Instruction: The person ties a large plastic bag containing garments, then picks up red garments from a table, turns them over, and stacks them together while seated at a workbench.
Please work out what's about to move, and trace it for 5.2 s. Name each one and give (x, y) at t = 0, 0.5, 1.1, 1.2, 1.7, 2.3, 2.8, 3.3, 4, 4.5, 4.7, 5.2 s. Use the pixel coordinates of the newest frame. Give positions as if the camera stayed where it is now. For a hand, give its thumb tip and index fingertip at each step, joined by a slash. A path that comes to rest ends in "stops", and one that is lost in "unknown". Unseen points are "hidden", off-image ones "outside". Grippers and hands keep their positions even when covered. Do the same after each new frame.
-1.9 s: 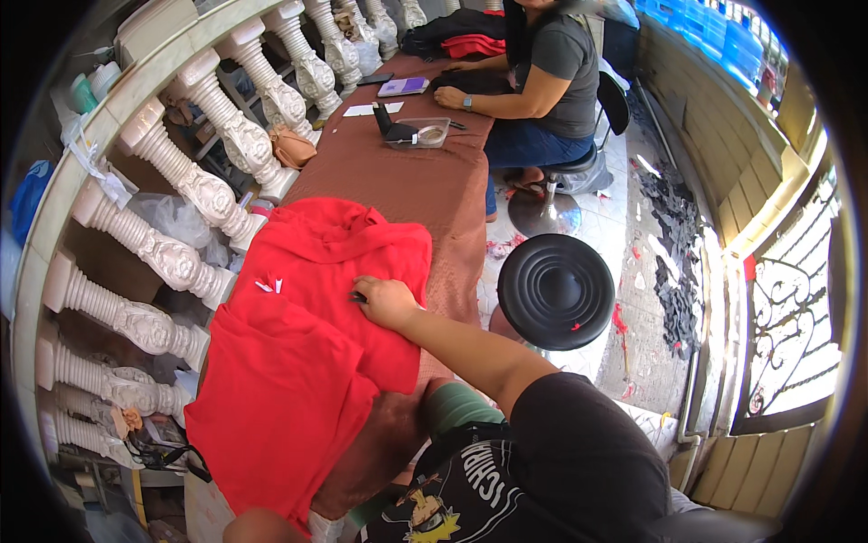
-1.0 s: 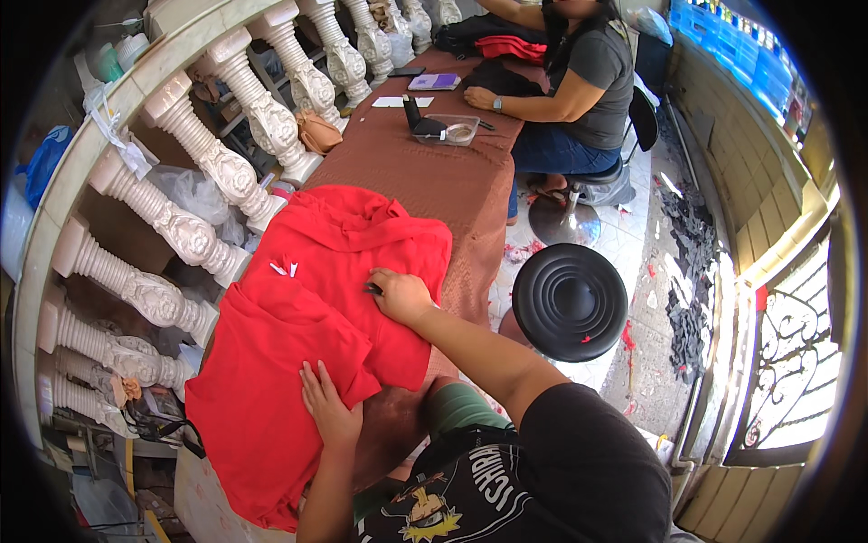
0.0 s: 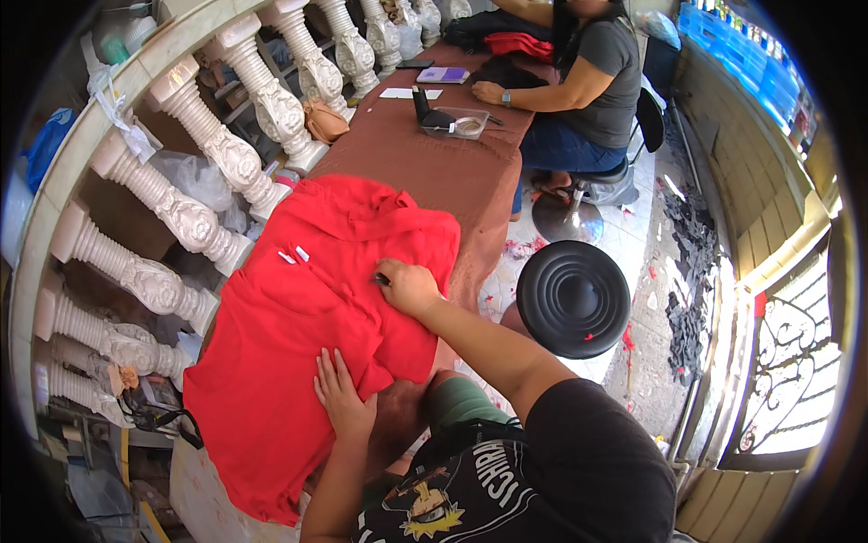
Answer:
small green thread snips: (381, 280) (383, 275) (381, 279) (376, 280) (393, 267) (381, 278) (382, 279) (383, 280) (583, 515) (389, 460) (329, 428) (202, 484)
left hand: (375, 387)/(336, 351) (394, 371)/(342, 341) (336, 370)/(327, 350) (259, 352)/(237, 325) unknown
right hand: (384, 283)/(383, 274) (388, 275)/(384, 264) (385, 279)/(381, 267) (380, 277)/(378, 268) (392, 262)/(392, 254) (387, 281)/(382, 270) (385, 280)/(382, 271) (389, 280)/(382, 269) (579, 540)/outside (367, 435)/(368, 421) (305, 414)/(301, 408) (316, 430)/(308, 422)

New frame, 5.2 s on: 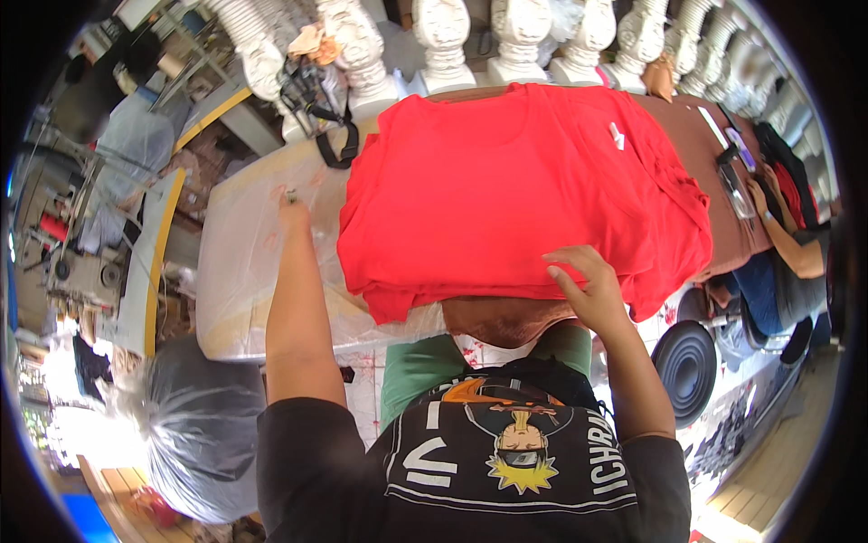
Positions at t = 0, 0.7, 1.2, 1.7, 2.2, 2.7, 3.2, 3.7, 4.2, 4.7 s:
small green thread snips: (290, 197) (314, 197) stops
stack of red shirts: (468, 197) (468, 197) (468, 197) (468, 197) (468, 197) (486, 192) (485, 184) (497, 174) (486, 173) (482, 177)
left hand: (295, 195)/(287, 189) (496, 181)/(500, 162) (617, 287)/(628, 239) (609, 274)/(611, 230) (600, 264)/(612, 230) (577, 149)/(576, 153) (603, 177)/(599, 165) (617, 250)/(614, 232) (585, 162)/(570, 165) (582, 158)/(568, 163)
right hand: (554, 273)/(552, 260) (683, 257)/(686, 231) (638, 247)/(649, 223) (635, 249)/(640, 230) (637, 247)/(639, 228) (638, 285)/(647, 246) (620, 291)/(615, 271) (630, 255)/(636, 242) (594, 293)/(594, 258) (613, 282)/(609, 267)

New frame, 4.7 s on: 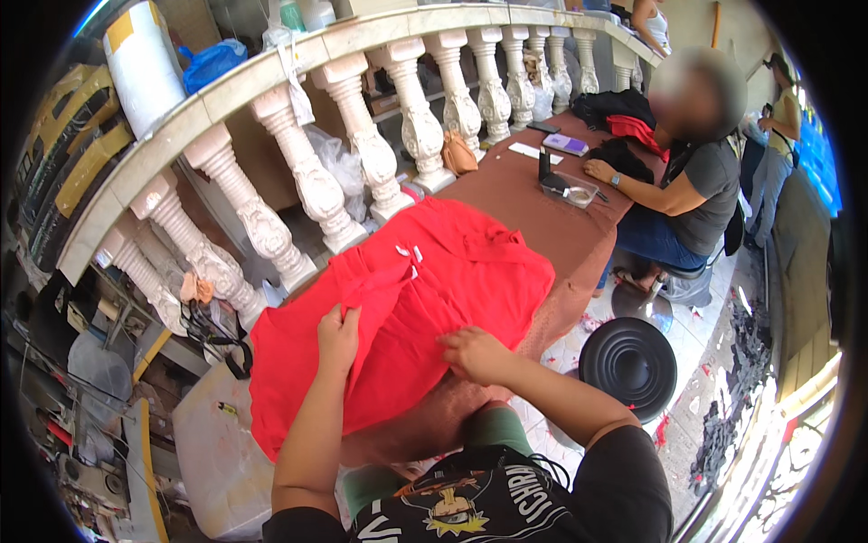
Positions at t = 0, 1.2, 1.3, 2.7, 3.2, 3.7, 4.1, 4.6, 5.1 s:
left hand: (355, 304)/(356, 310) (412, 313)/(395, 302) (399, 309)/(384, 301) (362, 292)/(347, 285) (425, 317)/(404, 297) (372, 318)/(372, 317) (370, 320)/(371, 318) (365, 323)/(366, 322) (376, 324)/(371, 319)
right hand: (456, 366)/(448, 357) (434, 315)/(431, 305) (433, 315)/(432, 305) (455, 321)/(454, 313) (433, 303)/(429, 294) unknown

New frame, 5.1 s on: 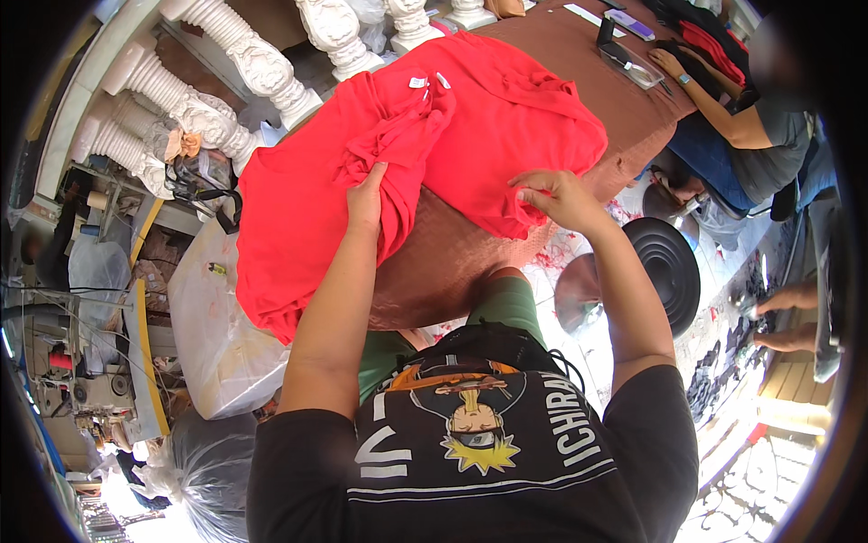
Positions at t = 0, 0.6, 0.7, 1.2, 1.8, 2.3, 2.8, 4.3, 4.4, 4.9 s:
black swivel stool with backrest: hidden hidden hidden hidden (344, 530) (344, 530) (427, 469) (474, 493) stops
left hand: (383, 159)/(379, 154) (383, 166)/(392, 165) (381, 165)/(387, 168) (458, 239)/(451, 204) (319, 267)/(321, 260) (309, 455)/(285, 472) (383, 510)/(372, 521) (222, 390)/(222, 393) (197, 415)/(198, 416) (314, 414)/(308, 422)
right hand: (522, 194)/(518, 189) (509, 215)/(504, 201) (494, 213)/(502, 206) (465, 124)/(486, 111) (408, 226)/(359, 189) (402, 236)/(354, 197) (406, 228)/(359, 191) (402, 235)/(354, 196) stops

